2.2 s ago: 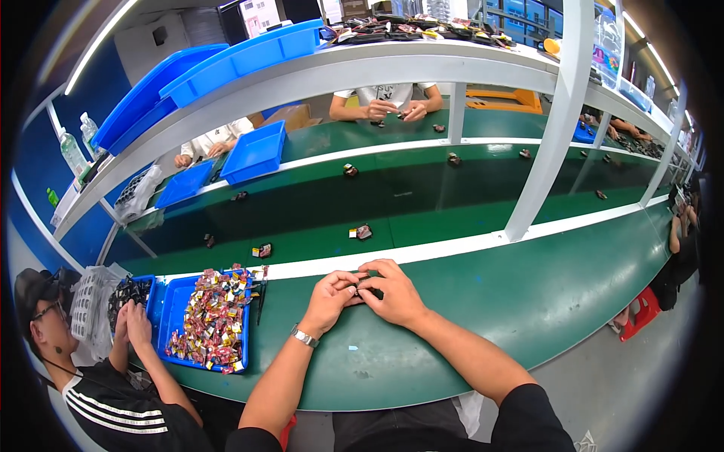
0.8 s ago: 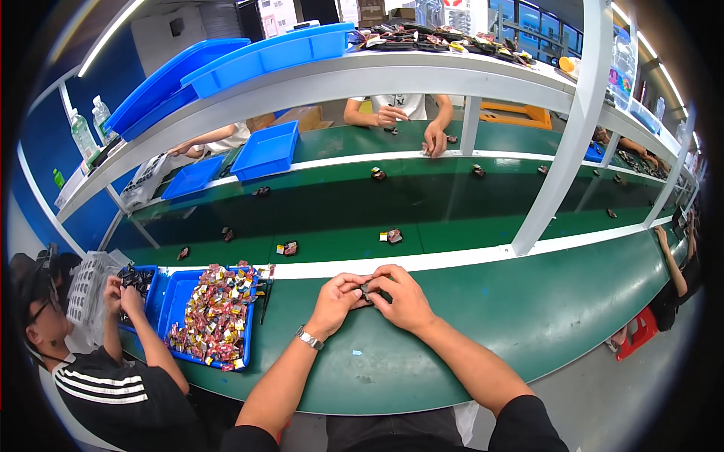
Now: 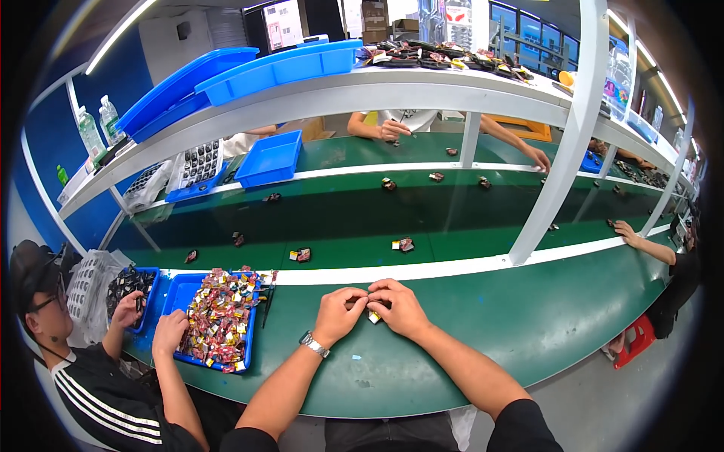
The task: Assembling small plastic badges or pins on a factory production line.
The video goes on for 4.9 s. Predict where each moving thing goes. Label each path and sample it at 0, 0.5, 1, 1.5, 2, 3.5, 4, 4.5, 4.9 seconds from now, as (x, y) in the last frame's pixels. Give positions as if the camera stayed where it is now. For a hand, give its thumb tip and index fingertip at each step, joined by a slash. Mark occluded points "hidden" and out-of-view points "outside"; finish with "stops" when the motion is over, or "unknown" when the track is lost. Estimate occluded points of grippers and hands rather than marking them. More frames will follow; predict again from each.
small black plastic unit with circuit board: (372, 311) (370, 313) (369, 310) (397, 293) (477, 45) hidden hidden hidden hidden
small black plastic unit with circuit board: (404, 245) (404, 245) (404, 245) (404, 245) (404, 245) (462, 240) (395, 289) (374, 304) (373, 304)
left hand: (363, 299)/(365, 295) (363, 300)/(362, 297) (357, 293)/(357, 294) (349, 288)/(354, 298) (364, 294)/(364, 298) (361, 292)/(359, 292) (362, 288)/(370, 289) (367, 296)/(373, 288) (364, 295)/(369, 287)
right hand: (372, 304)/(371, 298) (370, 306)/(368, 300) (371, 304)/(367, 297) (393, 280)/(391, 274) (474, 34)/(478, 35) (449, 253)/(460, 239) (400, 297)/(402, 268) (487, 322)/(488, 307) (462, 327)/(461, 322)

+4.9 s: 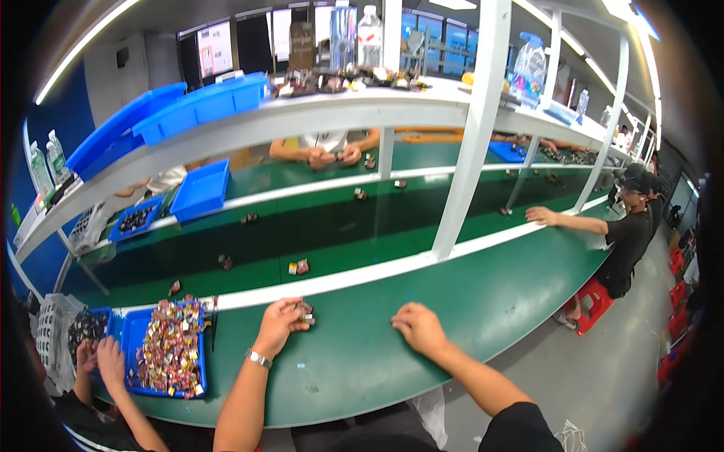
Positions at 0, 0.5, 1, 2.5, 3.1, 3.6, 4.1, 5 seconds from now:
right hand: (397, 325)/(395, 321) (412, 213)/(411, 210) (400, 168)/(399, 165) (308, 323)/(308, 320) (304, 320)/(303, 316) (304, 322)/(300, 316) (302, 321)/(298, 314) (303, 317)/(301, 309)

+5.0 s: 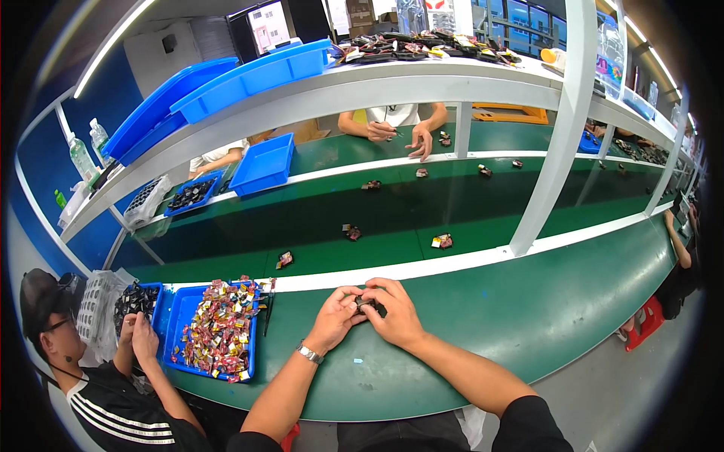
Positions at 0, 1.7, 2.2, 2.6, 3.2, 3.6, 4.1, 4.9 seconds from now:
small black plastic unit with circuit board: (442, 242) (442, 242) (442, 242) (442, 242) (442, 242) (442, 242) (442, 242) (423, 323)
right hand: (367, 307)/(366, 298) (368, 306)/(368, 301) (366, 309)/(367, 302) (366, 306)/(368, 299) (366, 309)/(367, 302) (369, 310)/(370, 301) (397, 276)/(401, 266) (422, 331)/(423, 311)

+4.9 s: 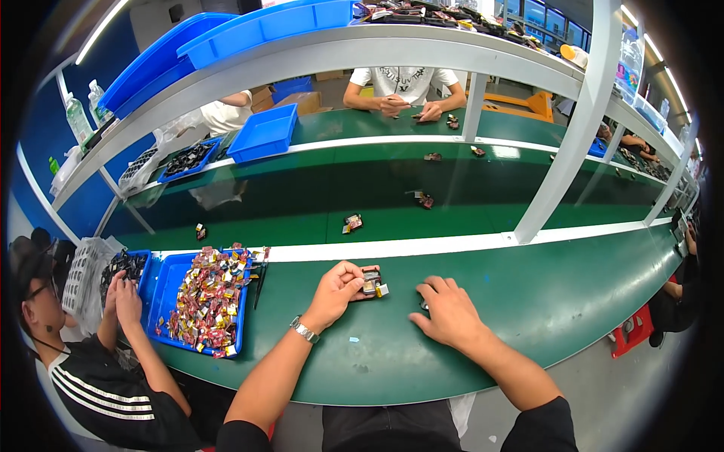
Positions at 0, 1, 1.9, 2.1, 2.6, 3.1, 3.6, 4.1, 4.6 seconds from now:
right hand: (421, 313)/(424, 291) (371, 289)/(370, 285) (366, 290)/(364, 282) (364, 292)/(360, 283) (365, 290)/(361, 281) (372, 281)/(373, 275) (371, 282)/(373, 276) (388, 263)/(389, 258) (454, 212)/(459, 205)

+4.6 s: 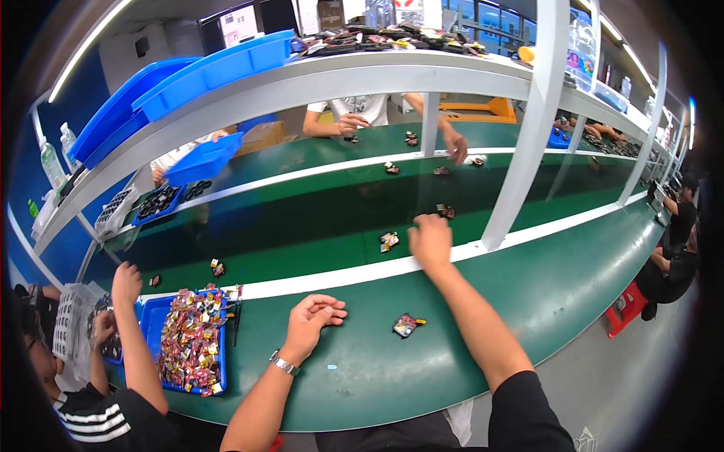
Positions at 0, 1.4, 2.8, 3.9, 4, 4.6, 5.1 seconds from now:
small black plastic unit with circuit board: hidden (424, 237) (376, 290) (344, 305) stops
small black plastic unit with circuit board: (389, 241) hidden (346, 324) (342, 337) stops
left hand: (327, 308)/(332, 302) (421, 231)/(418, 232) (356, 327)/(352, 299) (343, 307)/(345, 283) (341, 307)/(342, 283) (340, 310)/(340, 289) (337, 311)/(339, 291)
right hand: (413, 229)/(418, 221) (426, 232)/(432, 230) (378, 301)/(367, 279) (350, 300)/(349, 291) (350, 302)/(348, 294) (350, 307)/(347, 301) (349, 312)/(346, 307)

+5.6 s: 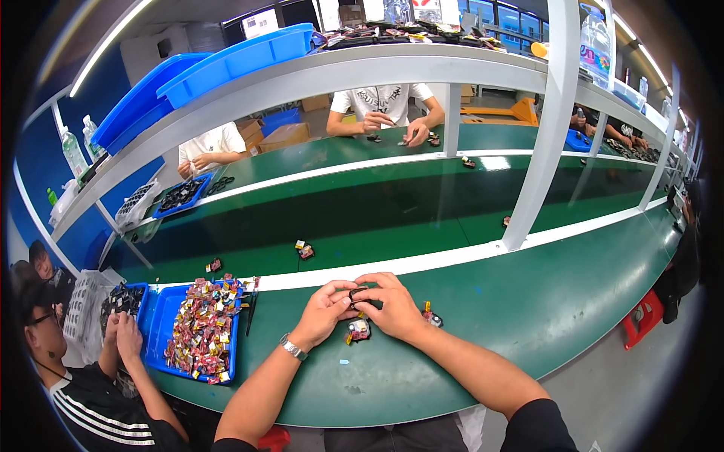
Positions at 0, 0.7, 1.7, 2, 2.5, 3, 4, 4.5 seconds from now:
small black plastic unit with circuit board: (359, 298) (356, 299) (353, 297) (352, 296) (347, 299) (349, 297) (368, 260) (412, 233)
small black plastic unit with circuit board: (304, 250) (304, 250) (304, 250) (304, 250) (304, 250) (304, 250) (304, 250) (363, 243)
left hand: (350, 299)/(354, 287) (347, 299)/(352, 288) (343, 297)/(344, 287) (342, 298)/(345, 287) (342, 296)/(343, 285) (344, 296)/(345, 286) (337, 286)/(337, 270) (331, 283)/(336, 274)
right hand: (361, 305)/(358, 298) (358, 306)/(353, 298) (356, 303)/(350, 296) (356, 303)/(349, 296) (355, 301)/(349, 292) (355, 299)/(354, 293) (368, 262)/(366, 250) (369, 253)/(378, 231)

